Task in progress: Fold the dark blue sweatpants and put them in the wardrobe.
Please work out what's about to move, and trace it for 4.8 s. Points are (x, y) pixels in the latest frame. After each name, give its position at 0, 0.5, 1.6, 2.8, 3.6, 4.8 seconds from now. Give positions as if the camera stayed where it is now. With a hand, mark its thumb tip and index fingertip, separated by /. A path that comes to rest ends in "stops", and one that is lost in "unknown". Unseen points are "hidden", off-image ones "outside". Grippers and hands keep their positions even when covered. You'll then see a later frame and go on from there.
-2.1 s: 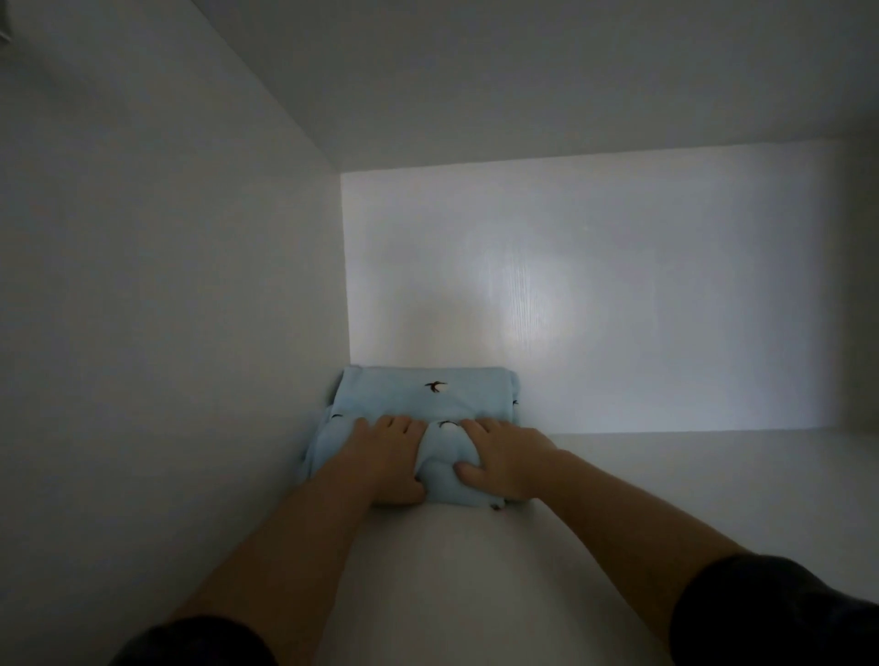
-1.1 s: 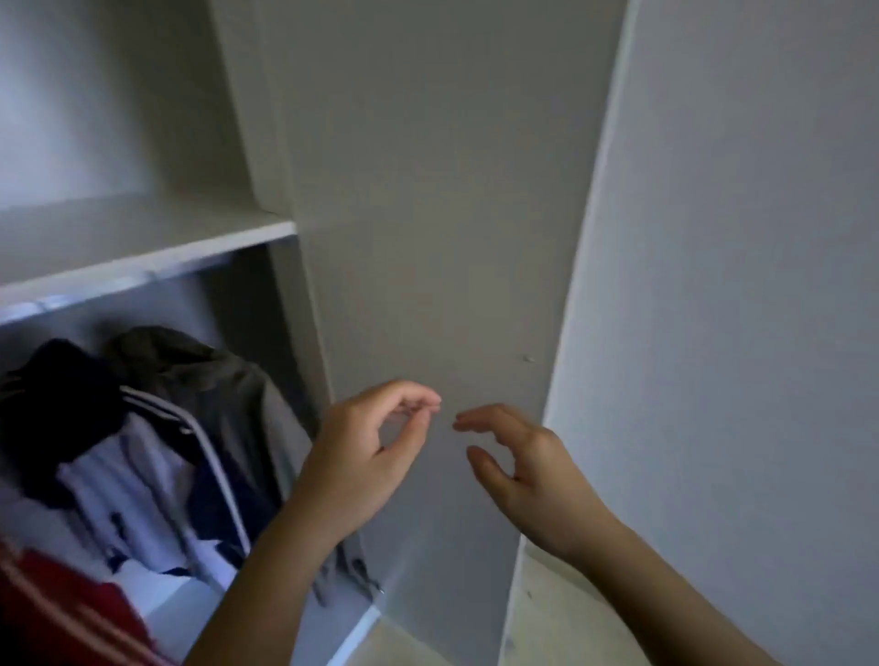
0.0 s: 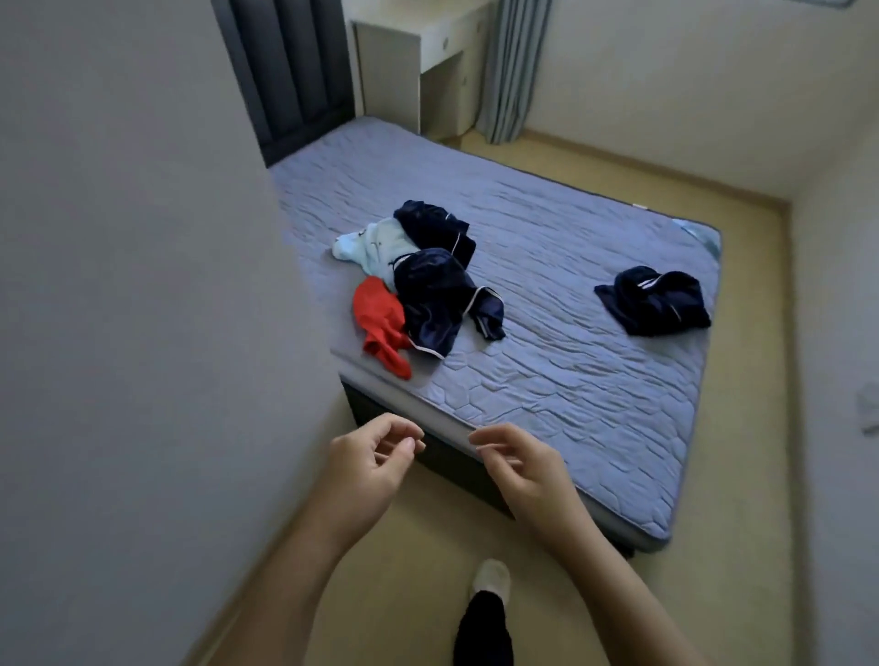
navy sweatpants with white stripes: (437, 298) (437, 298) (433, 301) (617, 176) (661, 117) (710, 68)
left hand: (410, 443)/(426, 443) (478, 318)/(490, 313) (407, 274)/(403, 272) (592, 112)/(596, 98) (657, 58)/(679, 42) outside
right hand: (482, 448)/(466, 440) (531, 307)/(519, 305) (463, 289)/(459, 286) (669, 125)/(667, 115) (752, 41)/outside outside

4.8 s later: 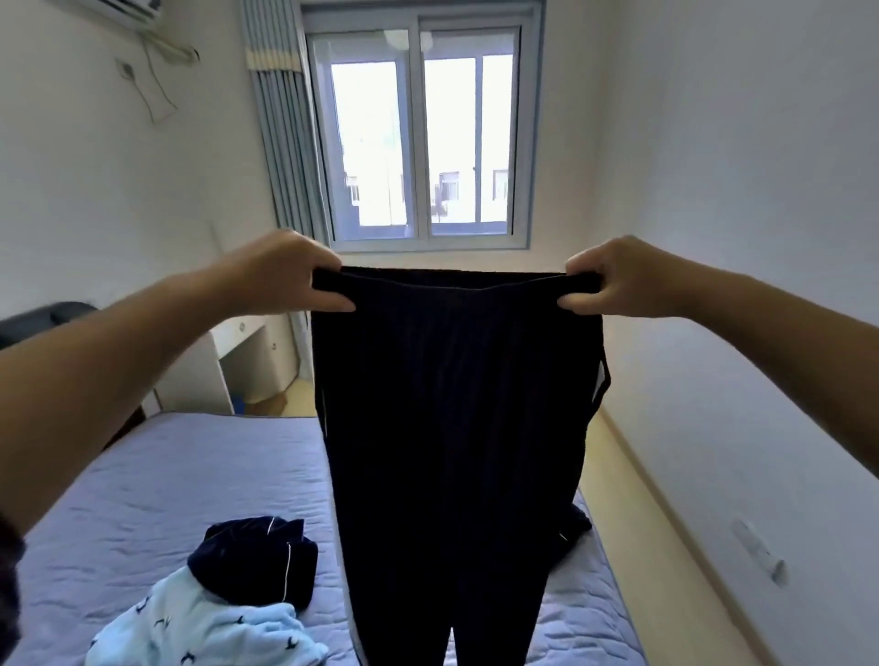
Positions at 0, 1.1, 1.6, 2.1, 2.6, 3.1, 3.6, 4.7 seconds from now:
navy sweatpants with white stripes: (457, 460) (475, 417) (478, 423) (480, 521) (475, 606) (470, 640) (480, 590) (456, 456)
left hand: (351, 309)/(322, 300) (328, 223)/(340, 195) (326, 230)/(322, 233) (450, 341)/(446, 351) (459, 445)/(467, 459) (483, 489)/(470, 443) (444, 472)/(421, 458) (423, 353)/(409, 348)
right hand: (562, 305)/(592, 306) (600, 271)/(581, 267) (553, 224)/(555, 224) (477, 351)/(482, 353) (485, 439)/(468, 445) (482, 529)/(467, 482) (523, 462)/(508, 424) (530, 357)/(518, 366)

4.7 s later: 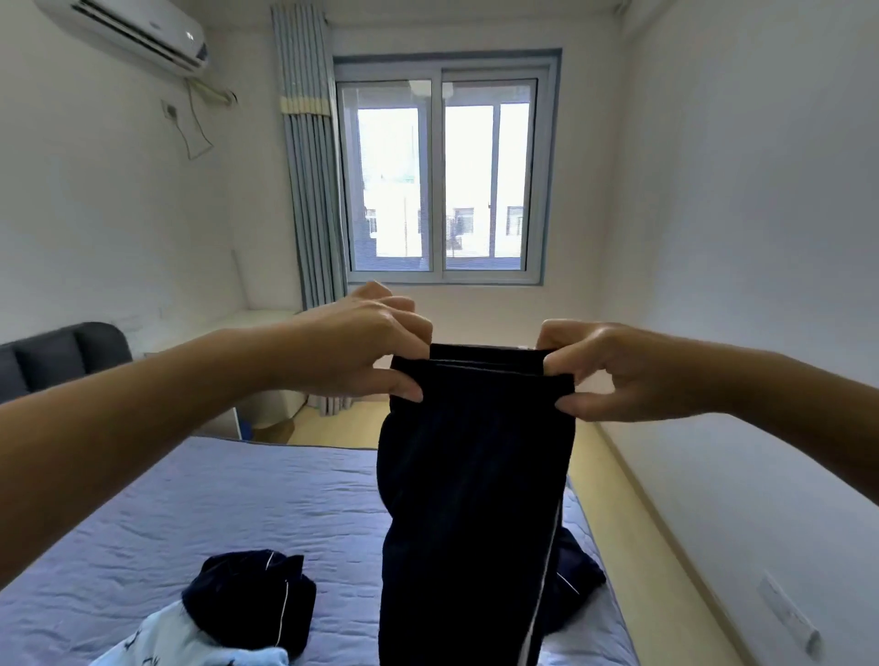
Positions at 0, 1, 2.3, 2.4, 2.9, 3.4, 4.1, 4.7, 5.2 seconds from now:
navy sweatpants with white stripes: (471, 508) (488, 438) (456, 369) (452, 430) outside outside outside outside outside
left hand: (440, 399)/(426, 393) (454, 270)/(443, 253) (420, 277)/(414, 261) (420, 361)/(415, 341) outside outside outside outside outside
right hand: (549, 406)/(537, 415) (540, 282)/(561, 260) (493, 277)/(493, 253) (500, 363)/(496, 341) outside outside outside outside outside

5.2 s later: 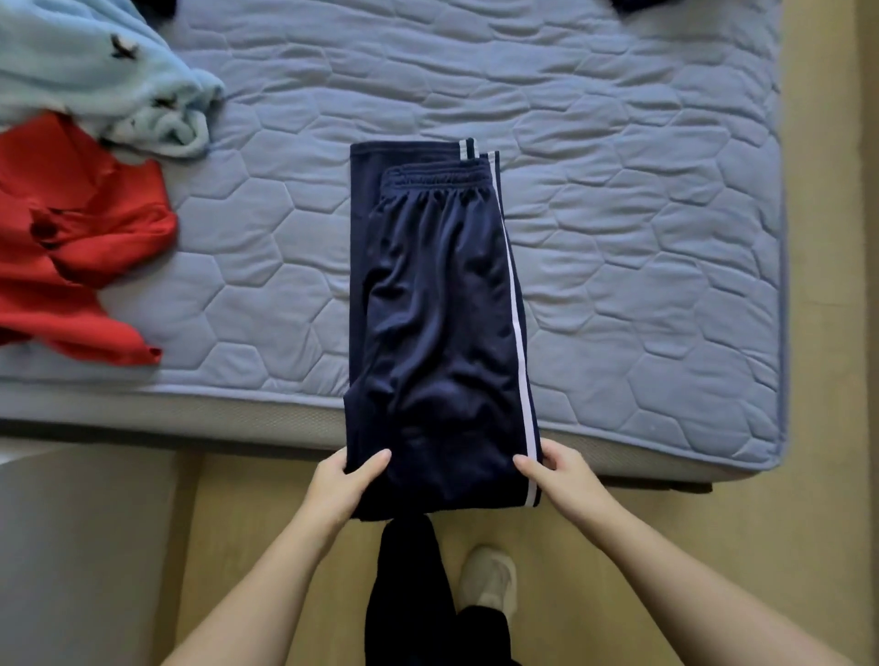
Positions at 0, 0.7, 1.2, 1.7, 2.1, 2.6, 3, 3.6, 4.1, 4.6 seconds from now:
navy sweatpants with white stripes: (439, 343) (439, 327) (425, 298) (444, 306) (446, 316) (443, 318) (445, 336) (442, 355) (435, 197) (441, 214)
left hand: (387, 452)/(387, 448) (410, 250)/(396, 253) (378, 213)/(368, 218) (405, 212)/(397, 218) (400, 324)/(391, 346) (393, 504)/(387, 482) (374, 525)/(376, 523) (347, 549)/(350, 520) (339, 154)/(343, 126) (376, 173)/(359, 189)
right hand: (517, 459)/(507, 454) (478, 273)/(474, 267) (459, 227)/(467, 228) (485, 238)/(483, 233) (486, 324)/(482, 333) (492, 499)/(493, 496) (498, 522)/(497, 515) (529, 511)/(533, 478) (535, 132)/(520, 129) (498, 178)/(507, 198)

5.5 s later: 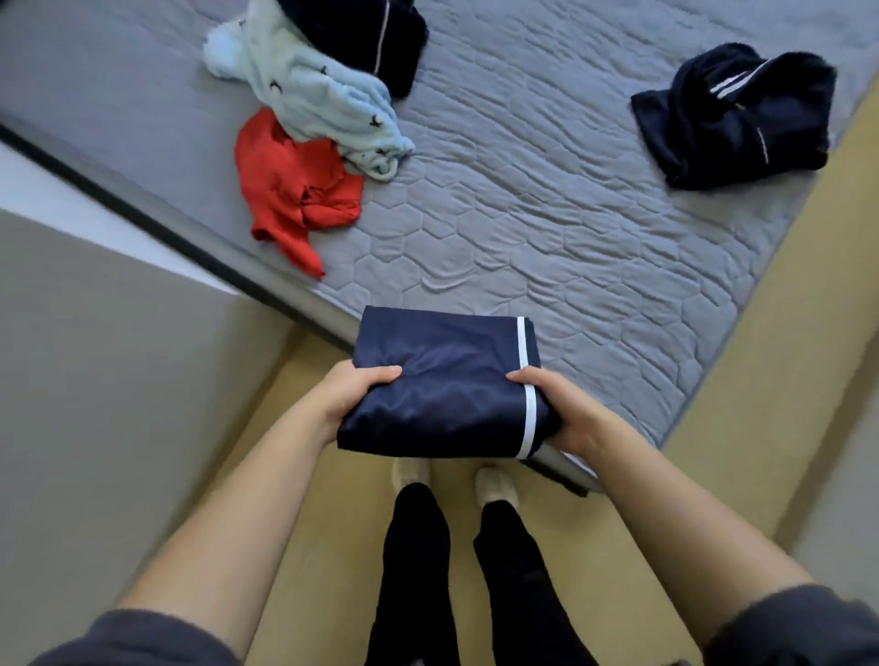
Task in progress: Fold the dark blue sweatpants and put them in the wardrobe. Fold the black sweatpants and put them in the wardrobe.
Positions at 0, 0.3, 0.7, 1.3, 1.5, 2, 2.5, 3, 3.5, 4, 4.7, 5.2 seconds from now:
navy sweatpants with white stripes: (446, 382) (240, 564) outside hidden hidden hidden hidden hidden hidden hidden hidden hidden
left hand: (402, 371)/(400, 367) (173, 595)/(184, 582) outside unknown
right hand: (504, 376)/(494, 375) (331, 514)/(305, 464) outside unknown

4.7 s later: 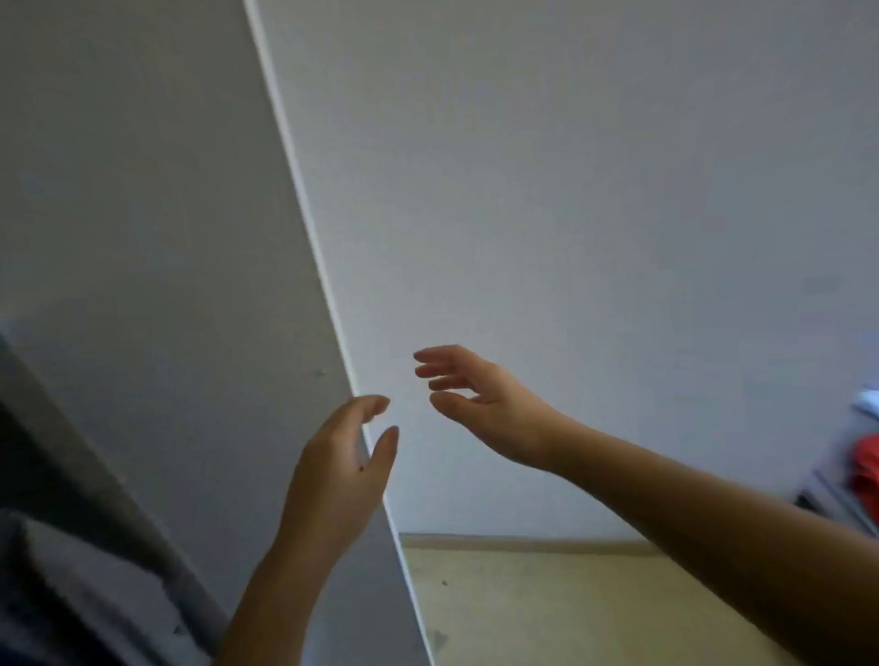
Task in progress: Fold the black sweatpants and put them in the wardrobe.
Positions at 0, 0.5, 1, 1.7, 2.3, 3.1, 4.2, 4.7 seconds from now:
left hand: (392, 427)/(388, 398) (721, 388)/(722, 378) outside outside outside outside outside outside
right hand: (431, 391)/(414, 357) (777, 403)/(773, 378) outside outside outside outside outside outside

